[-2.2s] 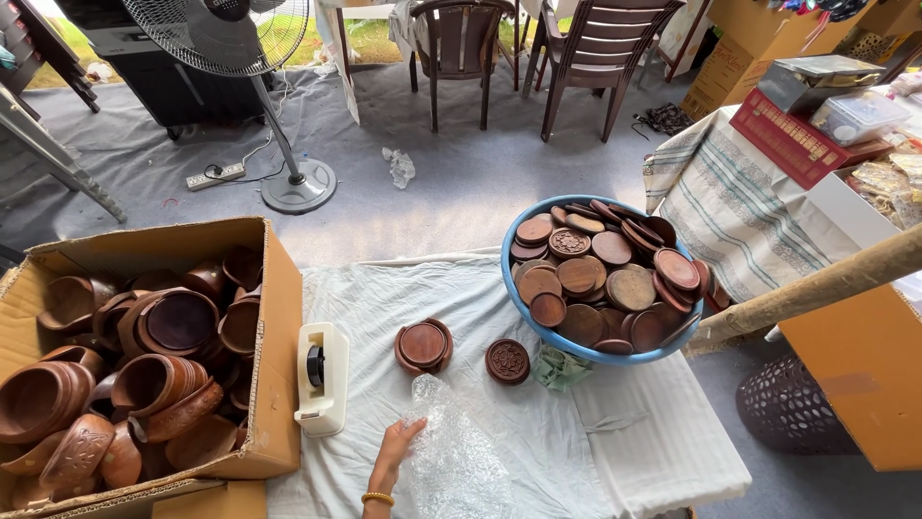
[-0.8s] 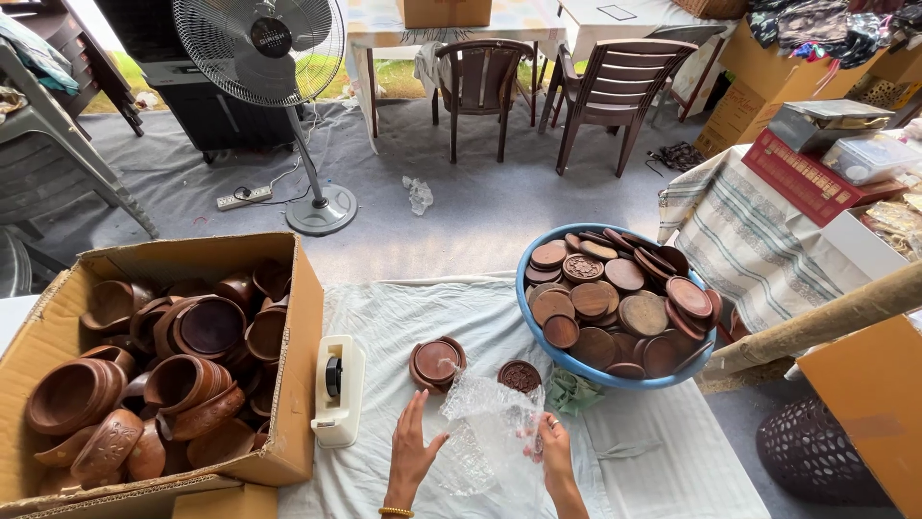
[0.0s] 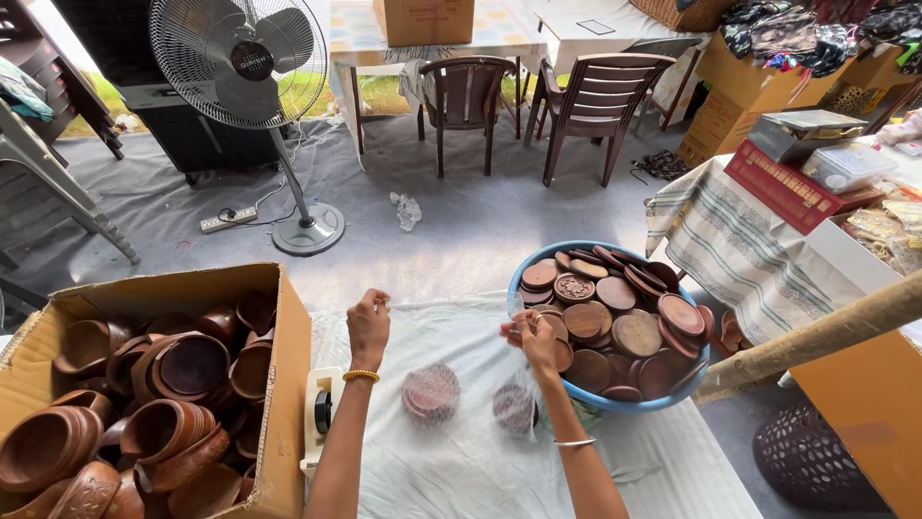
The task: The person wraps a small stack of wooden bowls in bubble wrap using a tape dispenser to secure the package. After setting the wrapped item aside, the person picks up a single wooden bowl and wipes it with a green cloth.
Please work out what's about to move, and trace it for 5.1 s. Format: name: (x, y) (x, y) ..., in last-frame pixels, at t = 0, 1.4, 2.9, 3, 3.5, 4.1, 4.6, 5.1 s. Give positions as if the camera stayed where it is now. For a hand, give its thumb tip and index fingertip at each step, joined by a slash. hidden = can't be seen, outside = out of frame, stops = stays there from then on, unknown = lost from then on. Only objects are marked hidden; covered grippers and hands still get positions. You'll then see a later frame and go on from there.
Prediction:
clear bubble wrap sheet: (449, 372) (442, 408) (455, 463) (459, 468) (461, 469) (458, 474) stops
small stack of wooden bowls: (431, 394) (433, 398) (453, 461) (459, 467) (461, 467) (458, 470) stops
left hand: (381, 302)/(383, 299) (435, 409)/(421, 370) (444, 486)/(424, 424) (458, 497)/(448, 421) (469, 509)/(453, 421) (450, 515)/(444, 429) (452, 518)/(439, 445) outside/(439, 459)
right hand: (518, 317)/(514, 321) (432, 401)/(436, 372) (473, 498)/(468, 429) (472, 507)/(457, 430) (473, 508)/(455, 425) (473, 516)/(467, 424) (474, 516)/(476, 428) (470, 513)/(479, 432)

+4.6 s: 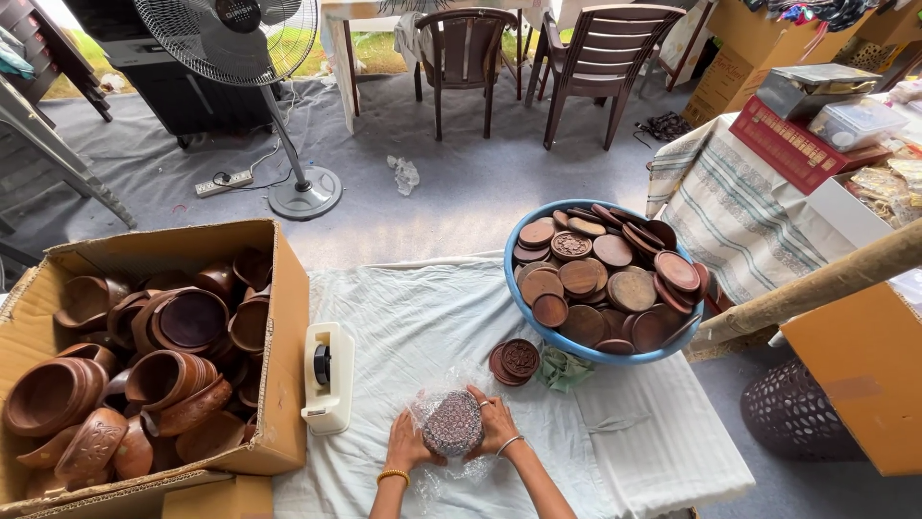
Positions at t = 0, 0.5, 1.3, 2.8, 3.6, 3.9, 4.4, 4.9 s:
left hand: (445, 466)/(433, 399) (447, 467)/(434, 412) (444, 482)/(424, 423) (442, 444)/(418, 446) (409, 426)/(403, 418) (408, 428)/(404, 419) (448, 452)/(413, 410) (415, 418)/(430, 438)
right hand: (467, 463)/(468, 382) (462, 460)/(471, 386) (474, 475)/(481, 413) (484, 428)/(509, 419) (457, 428)/(473, 395) (484, 422)/(494, 381) (474, 418)/(476, 403) (467, 407)/(471, 395)

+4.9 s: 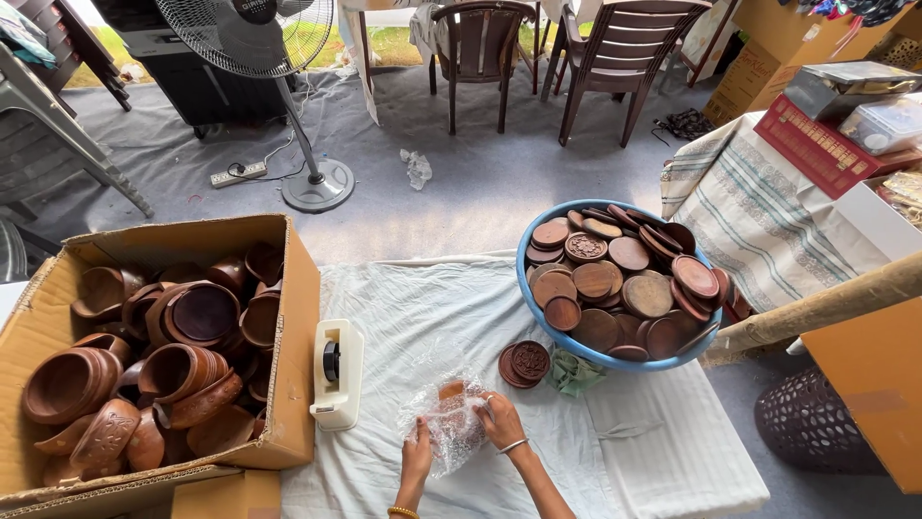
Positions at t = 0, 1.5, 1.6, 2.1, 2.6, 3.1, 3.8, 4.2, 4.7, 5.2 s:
clear bubble wrap sheet: (451, 418) (456, 403) stops
strip of clear tape: hidden hidden hidden hidden hidden hidden hidden hidden (316, 401) (335, 421)
left hand: (421, 416)/(436, 436) (439, 417)/(442, 395) (437, 416)/(440, 394) (482, 432)/(472, 393) (487, 427)/(469, 389) (489, 433)/(463, 381) stops
right hand: (474, 407)/(478, 394) (464, 417)/(480, 394) (471, 417)/(481, 391) (472, 412)/(480, 394) (477, 412)/(488, 399) (486, 403)/(488, 397) (340, 394)/(348, 394) (321, 393)/(320, 403) (314, 402)/(318, 403) (337, 433)/(345, 435)

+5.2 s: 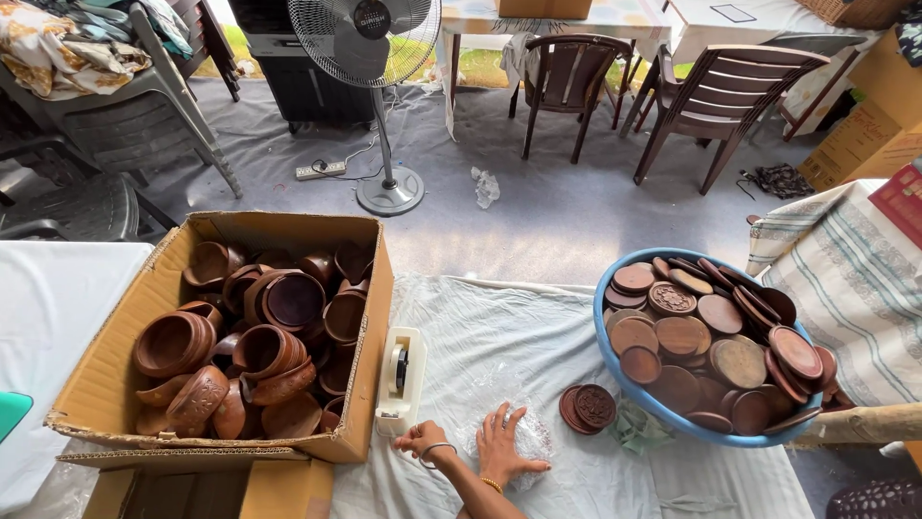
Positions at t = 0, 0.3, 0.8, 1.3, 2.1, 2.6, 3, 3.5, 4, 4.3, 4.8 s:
clear bubble wrap sheet: (511, 437) (511, 439) (506, 445) (513, 441) (518, 442) (518, 444) (518, 443) (510, 454) (514, 450) (507, 451) (505, 457)
small stack of wooden bowls: (513, 443) (511, 445) (507, 451) (514, 447) (519, 446) (519, 449) (519, 448) (512, 457) (516, 461) (510, 461) (507, 464)
strip of clear tape: (395, 430) (410, 445) (501, 416) (532, 419) (540, 425) (544, 439) hidden hidden hidden hidden hidden
left hand: (549, 472)/(523, 409) (548, 473)/(522, 410) (547, 468)/(514, 407) (550, 472)/(525, 410) (553, 474)/(527, 410) (549, 471)/(525, 410) (549, 471)/(525, 409) (528, 494)/(531, 422) (523, 502)/(521, 409) (491, 432)/(445, 425) (495, 425)/(490, 423)
right hand: (395, 442)/(402, 446) (411, 448)/(416, 448) (497, 413)/(508, 426) (533, 432)/(552, 426) (543, 429)/(558, 419) (559, 456)/(556, 437) (558, 460)/(556, 422) (556, 482)/(547, 461) (522, 426)/(539, 422) (523, 423)/(531, 417) (529, 437)/(519, 415)

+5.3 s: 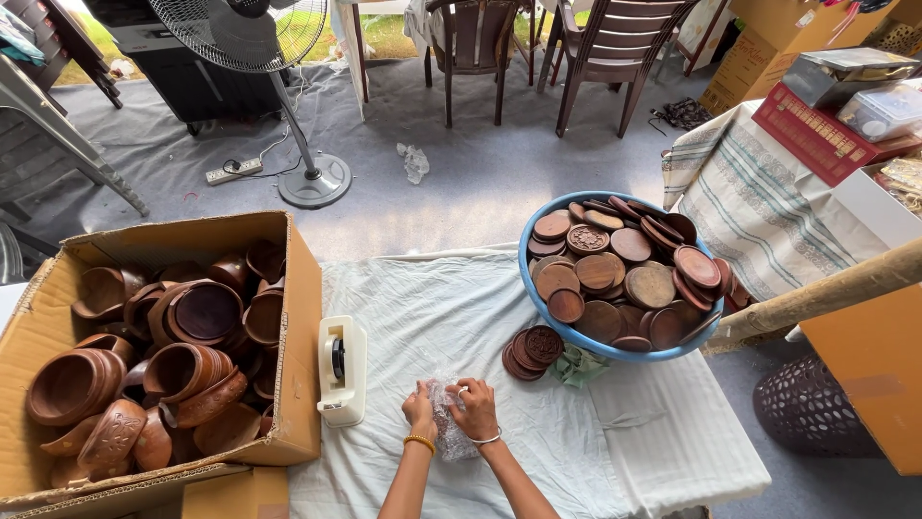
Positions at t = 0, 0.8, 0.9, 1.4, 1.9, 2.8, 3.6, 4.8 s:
clear bubble wrap sheet: (452, 422) (469, 416) (472, 414) (467, 424) (463, 422) (456, 427) (463, 424) (459, 413)
left hand: (419, 379)/(430, 382) (464, 404)/(442, 381) (464, 403)/(445, 381) (453, 408)/(449, 391) (452, 413)/(455, 398) (454, 413)/(440, 384) (454, 409)/(460, 387) (463, 411)/(453, 391)
right hand: (450, 404)/(447, 388) (463, 369)/(462, 369) (464, 369)/(457, 368) (433, 388)/(450, 380) (449, 385)/(443, 384) (457, 409)/(450, 399) (459, 462)/(479, 401) (470, 441)/(452, 386)

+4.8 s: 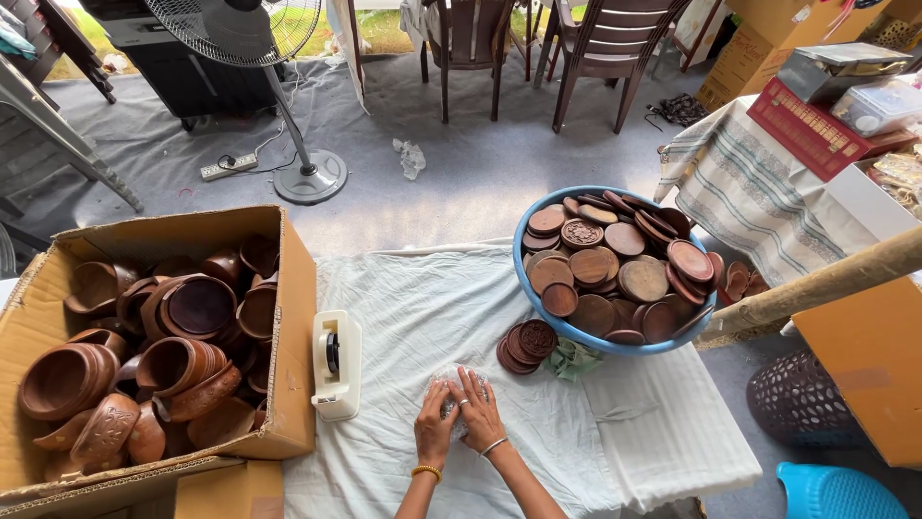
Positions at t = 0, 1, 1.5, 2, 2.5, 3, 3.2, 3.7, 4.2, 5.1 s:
strip of clear tape: hidden hidden hidden (332, 411) (341, 418) (430, 381) (450, 385) (448, 389) (451, 394) hidden
left hand: (458, 404)/(448, 384) (460, 413)/(452, 381) (472, 416)/(455, 381) (473, 417)/(457, 381) (476, 417)/(460, 381) (465, 422)/(453, 392) (466, 418)/(452, 390) stops
right hand: (464, 433)/(447, 378) (436, 379)/(435, 375) (330, 384)/(333, 393) (332, 411)/(328, 426) (342, 417)/(345, 430) (428, 369)/(425, 385) (450, 372)/(448, 388) (450, 380)/(453, 393) (450, 386)/(463, 403) (471, 404)/(497, 422)

